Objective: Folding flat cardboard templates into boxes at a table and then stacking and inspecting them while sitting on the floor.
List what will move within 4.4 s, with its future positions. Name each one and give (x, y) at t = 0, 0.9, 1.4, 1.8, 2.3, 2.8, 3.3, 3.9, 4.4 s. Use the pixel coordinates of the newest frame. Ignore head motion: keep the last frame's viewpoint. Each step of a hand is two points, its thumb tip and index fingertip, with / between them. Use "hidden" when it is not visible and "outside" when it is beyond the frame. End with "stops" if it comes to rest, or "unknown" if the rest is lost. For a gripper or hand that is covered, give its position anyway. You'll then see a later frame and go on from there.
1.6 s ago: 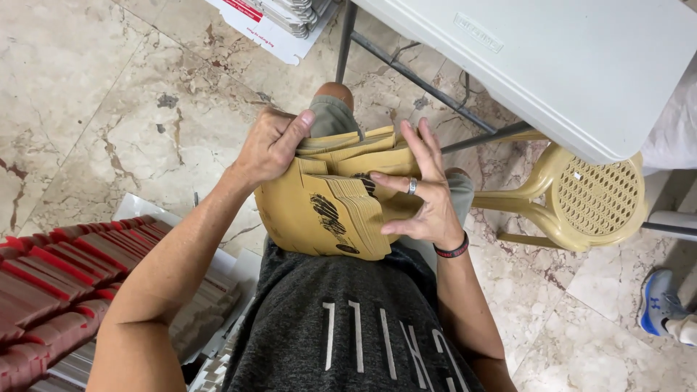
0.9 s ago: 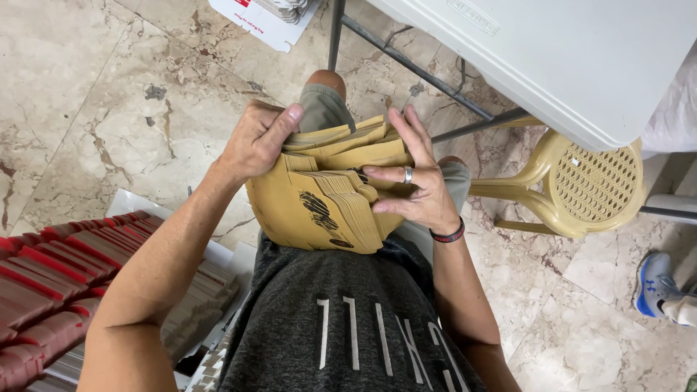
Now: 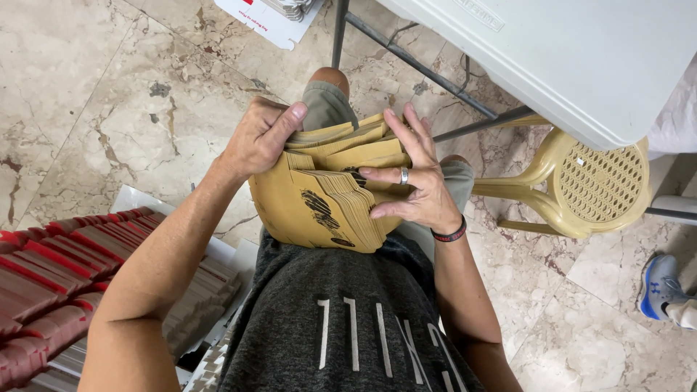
right hand: (369, 215)/(364, 175) (365, 222)/(361, 178) (364, 219)/(360, 177) (363, 218)/(360, 177) (369, 204)/(358, 185) (360, 223)/(358, 180) (358, 201)/(361, 180) (353, 227)/(353, 184) (358, 202)/(362, 169)

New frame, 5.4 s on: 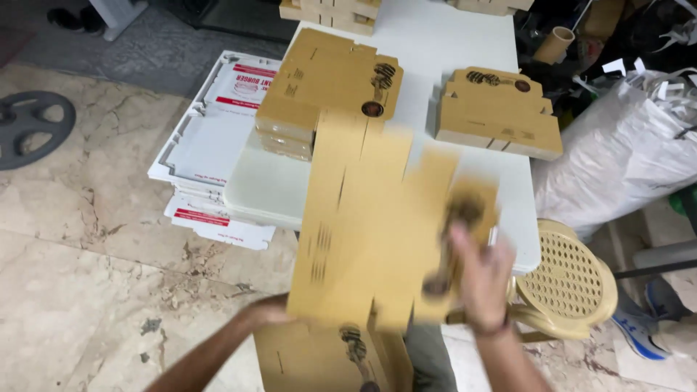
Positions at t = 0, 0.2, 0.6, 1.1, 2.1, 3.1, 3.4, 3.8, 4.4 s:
bundle of brown cardboard box templates: (332, 359) (335, 340) (344, 343) (387, 362) (532, 182) (502, 179) (505, 162) (533, 75) (513, 95)
single brown cardboard box template: (387, 226) (352, 62) (338, 91) stops
left hand: (318, 324)/(319, 304) (322, 319)/(325, 298) (341, 327)/(344, 309) (329, 354)/(342, 348) (484, 172)/(501, 128) (445, 180)/(416, 128) (446, 153)/(432, 130) (482, 64)/(475, 58) (492, 48)/(449, 29)
right hand: (454, 241)/(453, 226) (409, 59)/(426, 63) (386, 243)/(387, 204) (412, 365)/(417, 342) (547, 197)/(574, 159) (569, 207)/(576, 186) (573, 177)/(574, 169) (594, 75)/(585, 83) (601, 81)/(597, 100)

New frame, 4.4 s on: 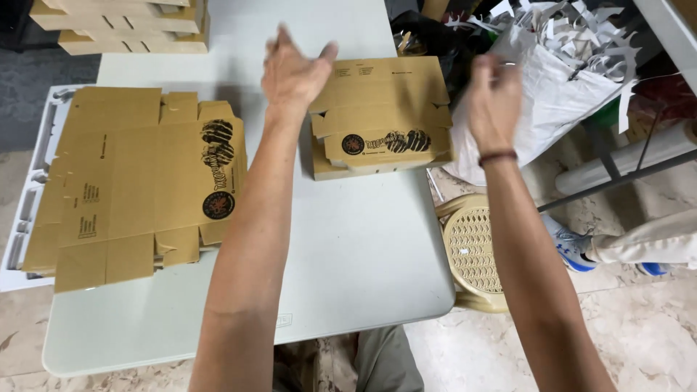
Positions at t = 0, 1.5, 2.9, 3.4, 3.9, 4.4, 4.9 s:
second bundle of brown cardboard box templates: hidden (150, 166) (147, 214) (319, 276) (323, 257) (319, 273) outside
left hand: (341, 54)/(285, 36) (127, 158)/(83, 146) (59, 237)/outside (261, 295)/(210, 241) (268, 301)/(218, 252) (260, 302)/(219, 254) outside/(236, 388)
right hand: (473, 72)/(477, 88) (189, 176)/(236, 166) (156, 202)/(183, 159) (312, 301)/(334, 237) (383, 269)/(419, 198) (303, 301)/(335, 243) outside

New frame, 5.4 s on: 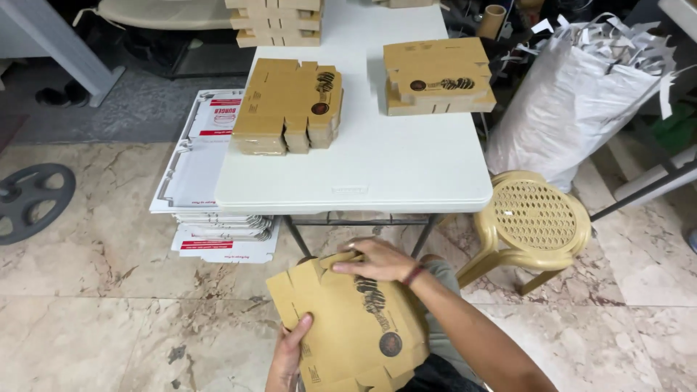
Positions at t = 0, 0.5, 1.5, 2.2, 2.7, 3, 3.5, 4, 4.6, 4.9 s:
second bundle of brown cardboard box templates: (348, 324) (344, 337) (340, 305) (344, 308) (352, 321) (345, 339) (307, 360) (338, 336) (340, 334) (336, 340)
left hand: (308, 316)/(308, 299) (281, 306)/(259, 280) (309, 277)/(309, 300) (308, 283)/(308, 299) (296, 282)/(317, 304) (263, 310)/(287, 329) (252, 328)/(270, 336) (289, 295)/(294, 316) (291, 286)/(299, 307) (285, 285)/(289, 312)
right hand: (332, 270)/(339, 251) (317, 310)/(353, 297) (382, 68)/(383, 74) (382, 75)/(381, 70) (387, 323)/(373, 270) (386, 332)/(382, 331) (318, 370)/(323, 288) (303, 329)/(333, 308) (305, 328)/(333, 306) (303, 319)/(327, 309)

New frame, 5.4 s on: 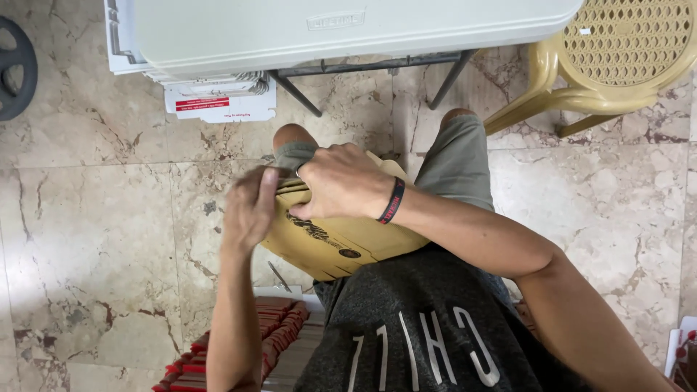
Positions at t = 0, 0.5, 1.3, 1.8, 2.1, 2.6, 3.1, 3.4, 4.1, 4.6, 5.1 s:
second bundle of brown cardboard box templates: (343, 223) (344, 230) (341, 240) (343, 229) stops
left hand: (266, 169)/(280, 185) (251, 190)/(270, 216) (239, 210)/(265, 236) (244, 204)/(266, 229) (243, 206)/(266, 231) (241, 209)/(265, 234) (243, 208)/(264, 232) stops
right hand: (298, 220)/(322, 202) (382, 141)/(358, 157) (396, 234)/(383, 228) (390, 204)/(370, 200) (392, 229)/(376, 212) (388, 220)/(368, 199) (394, 233)/(373, 210) (392, 227)/(376, 211) (390, 236)/(368, 213) (380, 207)/(359, 191) (387, 238)/(364, 209)

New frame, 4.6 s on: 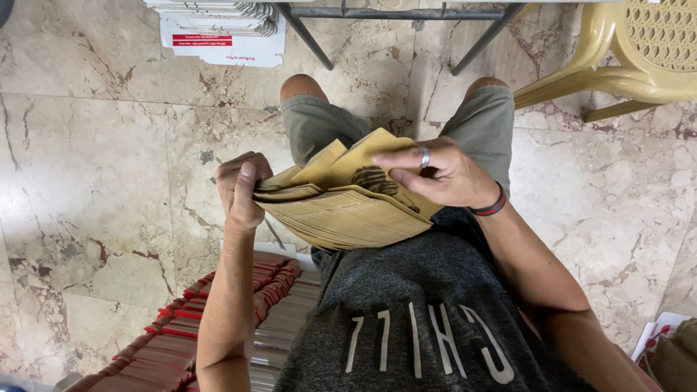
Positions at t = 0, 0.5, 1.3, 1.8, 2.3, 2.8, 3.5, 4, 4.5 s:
left hand: (247, 164)/(266, 192) (248, 164)/(266, 192) (251, 165)/(269, 192) (250, 165)/(267, 193) (254, 166)/(261, 193) (254, 168)/(260, 194) (256, 166)/(268, 192) (258, 165)/(264, 191) (262, 151)/(266, 182)
right hand: (397, 180)/(377, 160) (399, 216)/(379, 180) (392, 222)/(376, 183) (396, 214)/(378, 181) (390, 227)/(370, 169) (389, 218)/(372, 170) (384, 222)/(365, 178) (387, 219)/(365, 177) (389, 167)/(359, 166)

